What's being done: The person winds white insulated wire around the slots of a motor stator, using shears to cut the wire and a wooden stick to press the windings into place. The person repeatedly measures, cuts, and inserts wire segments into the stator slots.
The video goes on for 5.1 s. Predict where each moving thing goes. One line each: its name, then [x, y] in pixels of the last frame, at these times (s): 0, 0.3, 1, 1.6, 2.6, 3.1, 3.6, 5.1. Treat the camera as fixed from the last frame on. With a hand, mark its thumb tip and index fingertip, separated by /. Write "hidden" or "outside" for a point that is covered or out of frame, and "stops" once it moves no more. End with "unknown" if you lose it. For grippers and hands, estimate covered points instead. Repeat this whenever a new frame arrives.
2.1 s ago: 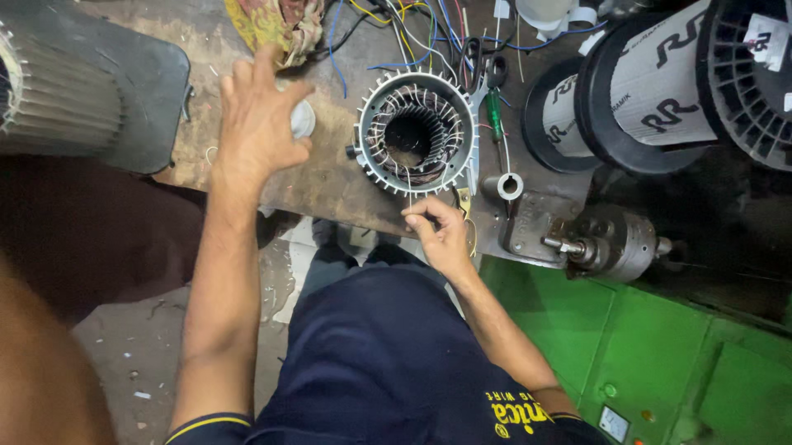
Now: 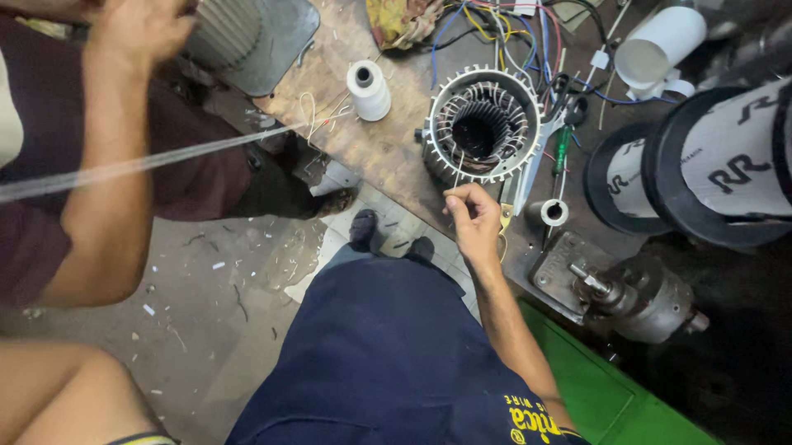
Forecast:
long white binding thread: hidden hidden [148, 191] [201, 145] [203, 201] [204, 229] [185, 193] [185, 187]
right hand: [434, 169]/[431, 167] [438, 174]/[436, 172] [440, 179]/[437, 175] [437, 177]/[434, 172] [438, 179]/[434, 175] [442, 182]/[438, 179] [451, 189]/[447, 186] [456, 192]/[452, 189]

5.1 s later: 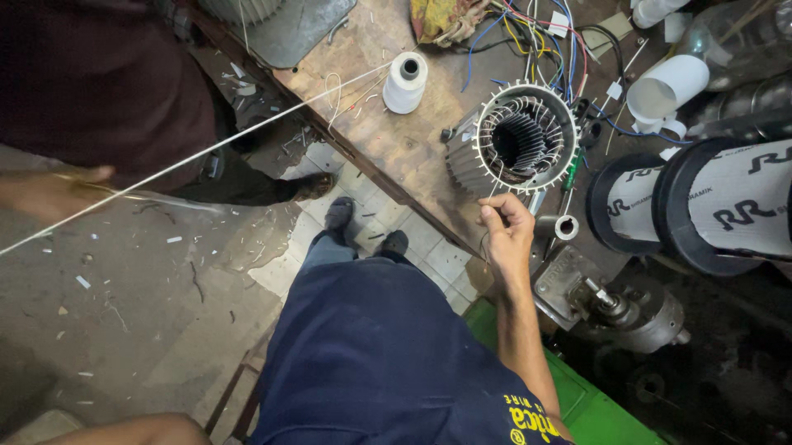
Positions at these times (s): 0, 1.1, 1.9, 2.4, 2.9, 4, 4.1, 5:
long white binding thread: [192, 157] [153, 156] [310, 179] [400, 193] [476, 218] [486, 222] [487, 223] [493, 231]
white stator lacing thread end: [495, 187] [498, 187] [495, 185] [478, 194] [485, 181] [491, 176] [492, 177] [491, 195]
left hand: [209, 196]/[198, 195] [114, 132]/[113, 133] [58, 195]/[53, 191] [475, 203]/[474, 205] [478, 210]/[485, 207] [488, 218]/[491, 217] [488, 219]/[491, 218] [496, 229]/[507, 220]
right hand: [480, 198]/[477, 195] [485, 202]/[482, 201] [483, 202]/[479, 199] [469, 212]/[466, 208] [479, 228]/[479, 219] [491, 229]/[499, 228] [491, 229]/[500, 228] [497, 236]/[494, 240]

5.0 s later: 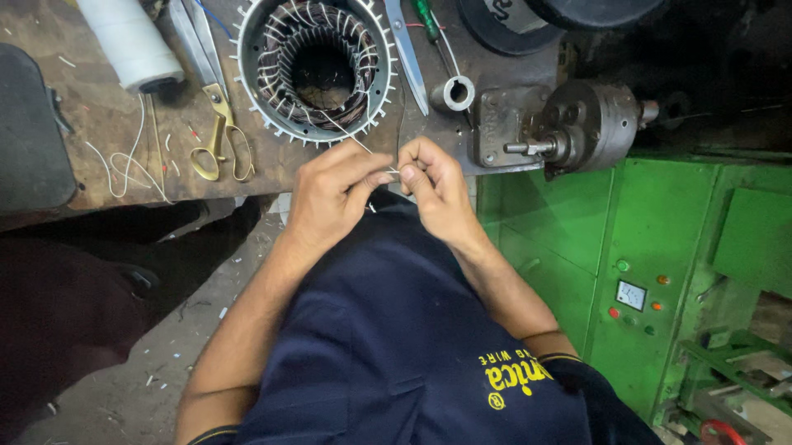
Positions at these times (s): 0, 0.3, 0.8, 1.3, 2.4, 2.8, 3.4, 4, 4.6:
long white binding thread: [389, 172] [396, 171] [401, 169] [397, 169] [391, 148] [356, 129] [353, 142] [344, 149] [350, 141]
white stator lacing thread end: [355, 140] [337, 125] [339, 129] [340, 129] [329, 112] hidden hidden hidden hidden
left hand: [386, 174]/[387, 158] [387, 172]/[390, 164] [391, 169]/[387, 167] [390, 171]/[385, 169] [374, 155]/[373, 150] [354, 134]/[363, 125] [358, 144]/[356, 136] [350, 145]/[353, 137] [346, 143]/[349, 136]
right hand: [399, 167]/[400, 173] [414, 164]/[413, 170] [418, 165]/[419, 169] [415, 166]/[416, 171] [423, 142]/[422, 144] [369, 145]/[362, 139] [379, 135]/[377, 133] [368, 135]/[365, 137] [360, 138]/[363, 134]

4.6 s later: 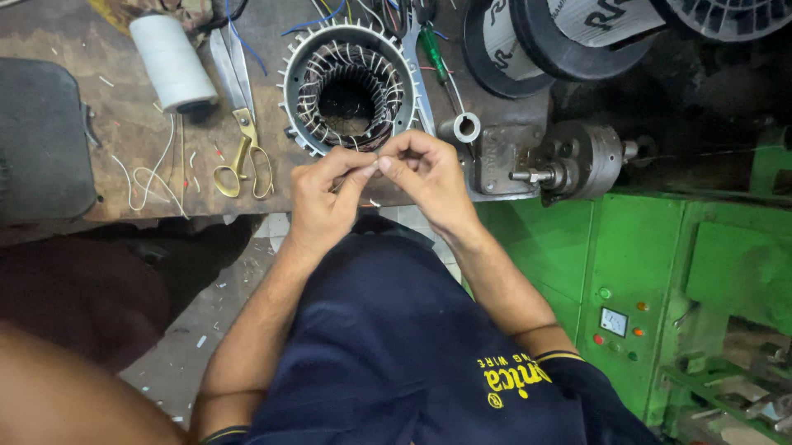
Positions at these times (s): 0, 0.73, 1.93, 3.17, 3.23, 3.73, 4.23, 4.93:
long white binding thread: [371, 164] [373, 164] [373, 158] [371, 165] [374, 168] [378, 251] [399, 289] [391, 194]
white stator lacing thread end: hidden hidden [365, 141] [352, 144] [353, 146] [363, 189] [363, 157] [358, 152]
left hand: [369, 166]/[372, 160] [369, 165]/[370, 159] [368, 162]/[376, 157] [366, 169]/[370, 165] [368, 170]/[370, 165] [367, 256]/[369, 254] [381, 297]/[389, 293] [373, 193]/[388, 185]
right hand: [381, 162]/[383, 159] [383, 170]/[381, 156] [381, 169]/[379, 144] [388, 162]/[391, 158] [392, 163]/[396, 162] [378, 195]/[367, 202] [369, 181]/[361, 184] [395, 208]/[394, 200]

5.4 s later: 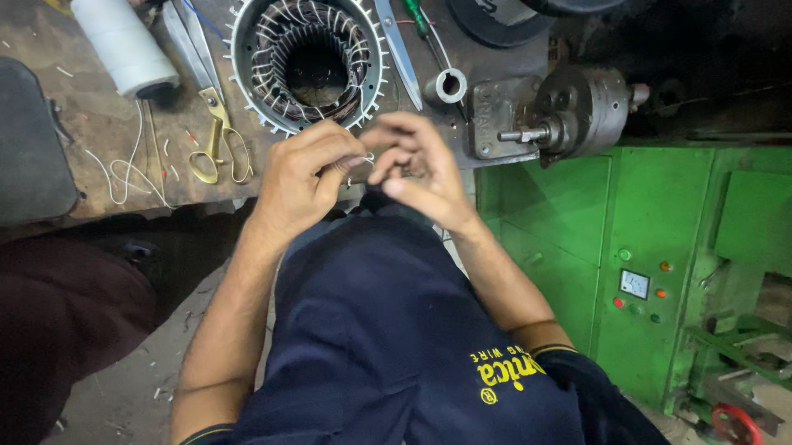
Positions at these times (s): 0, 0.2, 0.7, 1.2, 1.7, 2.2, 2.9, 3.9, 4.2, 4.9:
long white binding thread: [368, 158] [371, 160] [372, 154] [369, 150] [339, 123] [336, 131] [325, 127] [335, 127] [318, 128] [321, 120]
white stator lacing thread end: [323, 116] [322, 115] [323, 116] hidden hidden hidden hidden hidden hidden [340, 116]
left hand: [355, 156]/[360, 149] [356, 157]/[358, 151] [352, 148]/[355, 141] [344, 145]/[352, 137] [337, 127]/[341, 122] [337, 135]/[338, 124] [329, 130]/[326, 117] [326, 132]/[325, 127] [324, 125]/[326, 122] [321, 119]/[328, 113]
right hand: [386, 186]/[383, 120] [366, 168]/[366, 145] [387, 162]/[388, 157] [394, 155]/[392, 152] [355, 132]/[347, 117] [353, 129]/[344, 123] [344, 114]/[341, 114] [344, 123]/[343, 112] [339, 123]/[342, 117] [346, 130]/[344, 116]

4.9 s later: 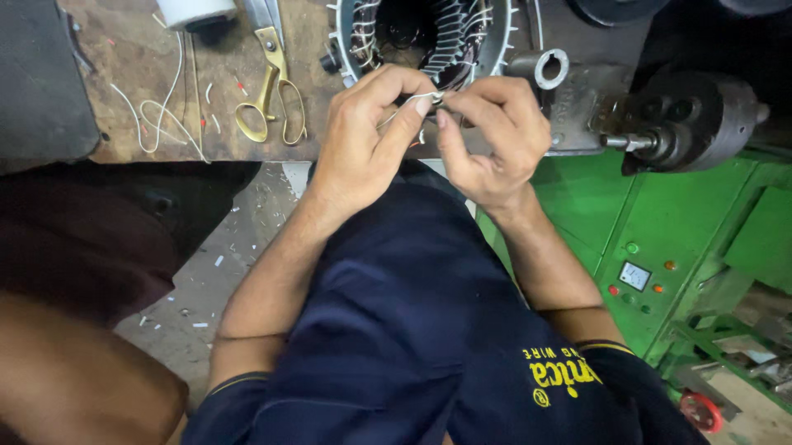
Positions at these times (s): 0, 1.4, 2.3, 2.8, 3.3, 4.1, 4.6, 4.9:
long white binding thread: [418, 98] [419, 96] [432, 104] [432, 104] [438, 108] [423, 96] [427, 99] [429, 102]
white stator lacing thread end: [442, 96] [445, 91] [466, 109] [466, 106] [477, 104] [456, 84] [469, 111] [479, 104]
left hand: [422, 98]/[427, 91] [426, 98]/[431, 87] [437, 105]/[438, 100] [436, 106]/[435, 103] [437, 109]/[440, 100] [434, 101]/[442, 94] [437, 100]/[433, 98] [441, 101]/[439, 97]
right hand: [441, 111]/[449, 98] [443, 108]/[450, 94] [453, 141]/[490, 90] [455, 119]/[470, 97] [461, 104]/[472, 108] [449, 99]/[455, 94] [470, 116]/[503, 70] [454, 97]/[478, 95]

